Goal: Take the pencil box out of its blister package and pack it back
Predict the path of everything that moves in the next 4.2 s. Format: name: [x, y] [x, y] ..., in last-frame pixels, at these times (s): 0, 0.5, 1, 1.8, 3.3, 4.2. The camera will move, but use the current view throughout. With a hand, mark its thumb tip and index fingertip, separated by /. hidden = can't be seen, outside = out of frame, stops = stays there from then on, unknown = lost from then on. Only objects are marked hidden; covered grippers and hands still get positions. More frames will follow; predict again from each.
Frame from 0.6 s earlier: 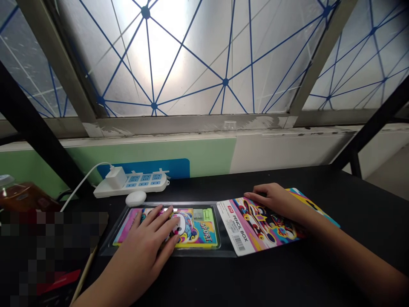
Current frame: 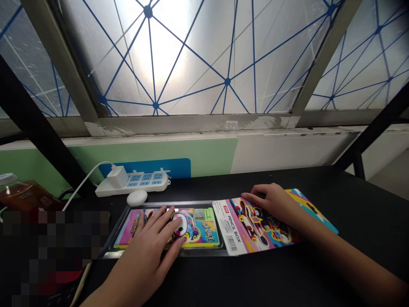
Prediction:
colorful cartoon pencil box: [169, 228] [189, 238] [185, 235] hidden [206, 219] [214, 231]
clear plastic blister tray: [171, 230] [187, 243] [177, 237] hidden [209, 228] [218, 237]
printed cardboard backing card: [275, 222] [257, 229] [252, 224] [240, 233] [215, 242] [222, 255]
left hand: [179, 238]/[185, 222] [160, 222]/[160, 206] [155, 208]/[162, 201] [171, 218]/[167, 206] [183, 246]/[173, 205] [185, 258]/[185, 219]
right hand: [242, 194]/[252, 205] [232, 197]/[246, 211] [217, 199]/[224, 208] [258, 212]/[258, 214] [245, 245]/[249, 226] [241, 223]/[234, 209]

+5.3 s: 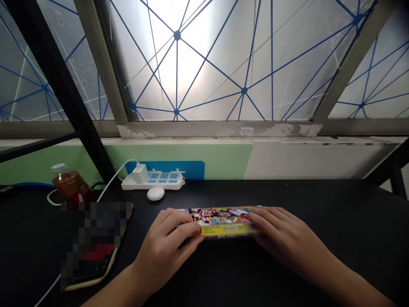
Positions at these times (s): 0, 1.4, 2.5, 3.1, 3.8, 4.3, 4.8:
colorful cartoon pencil box: [220, 223] [198, 223] [213, 216] [213, 216] [206, 211] [218, 236] [223, 287]
clear plastic blister tray: [222, 229] [196, 218] [213, 210] stops
printed cardboard backing card: [224, 216] [250, 199] [235, 303] [216, 245] stops
left hand: [195, 233]/[200, 229] [197, 236]/[200, 211] [192, 224]/[194, 208] [192, 230]/[197, 210] [191, 223]/[193, 198] [162, 257]/[179, 245] outside/[182, 257]
right hand: [257, 227]/[246, 217] [233, 249]/[220, 214] outside/[184, 288] [223, 228]/[223, 225] [225, 229]/[223, 203] [267, 266]/[244, 245] [269, 301]/[249, 278]

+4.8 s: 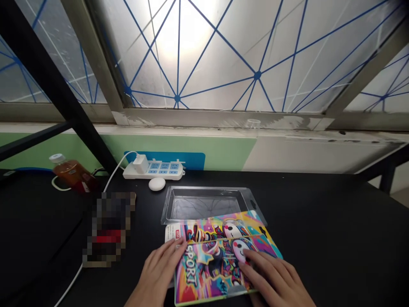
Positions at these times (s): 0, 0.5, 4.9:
colorful cartoon pencil box: [217, 269] [232, 266] [226, 235]
left hand: [188, 300]/[183, 243] [177, 282]/[174, 236] [185, 246]/[178, 208]
right hand: [253, 279]/[239, 262] [267, 252]/[257, 239] [274, 237]/[270, 213]

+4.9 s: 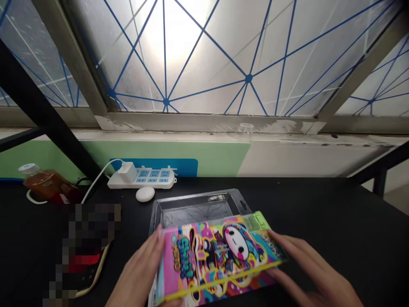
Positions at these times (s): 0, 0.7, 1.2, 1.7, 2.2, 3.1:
colorful cartoon pencil box: [217, 257] [200, 216] [194, 213] [193, 214] [189, 230] [190, 227]
clear plastic blister tray: [200, 213] [200, 213] [200, 213] [197, 213] [194, 229] [197, 228]
printed cardboard backing card: [214, 287] [214, 287] [218, 252] [234, 260] [287, 245] [296, 232]
left hand: [170, 272]/[162, 227] [178, 229]/[178, 206] [181, 235]/[185, 209] [179, 233]/[182, 211] [178, 234]/[177, 231] [177, 231]/[182, 223]
right hand: [271, 257]/[266, 228] [232, 237]/[223, 225] [209, 283]/[207, 252] [226, 256]/[234, 254] [263, 215]/[274, 229] [270, 204]/[272, 211]

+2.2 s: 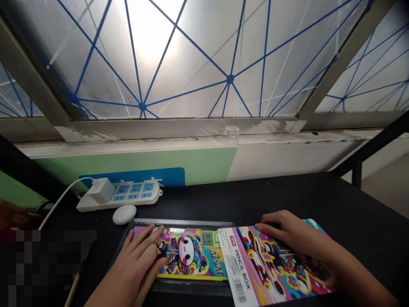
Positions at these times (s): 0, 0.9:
printed cardboard backing card: [284, 262] [291, 244]
left hand: [163, 262]/[163, 256] [161, 259]/[168, 246]
right hand: [255, 224]/[268, 238] [262, 211]/[264, 217]

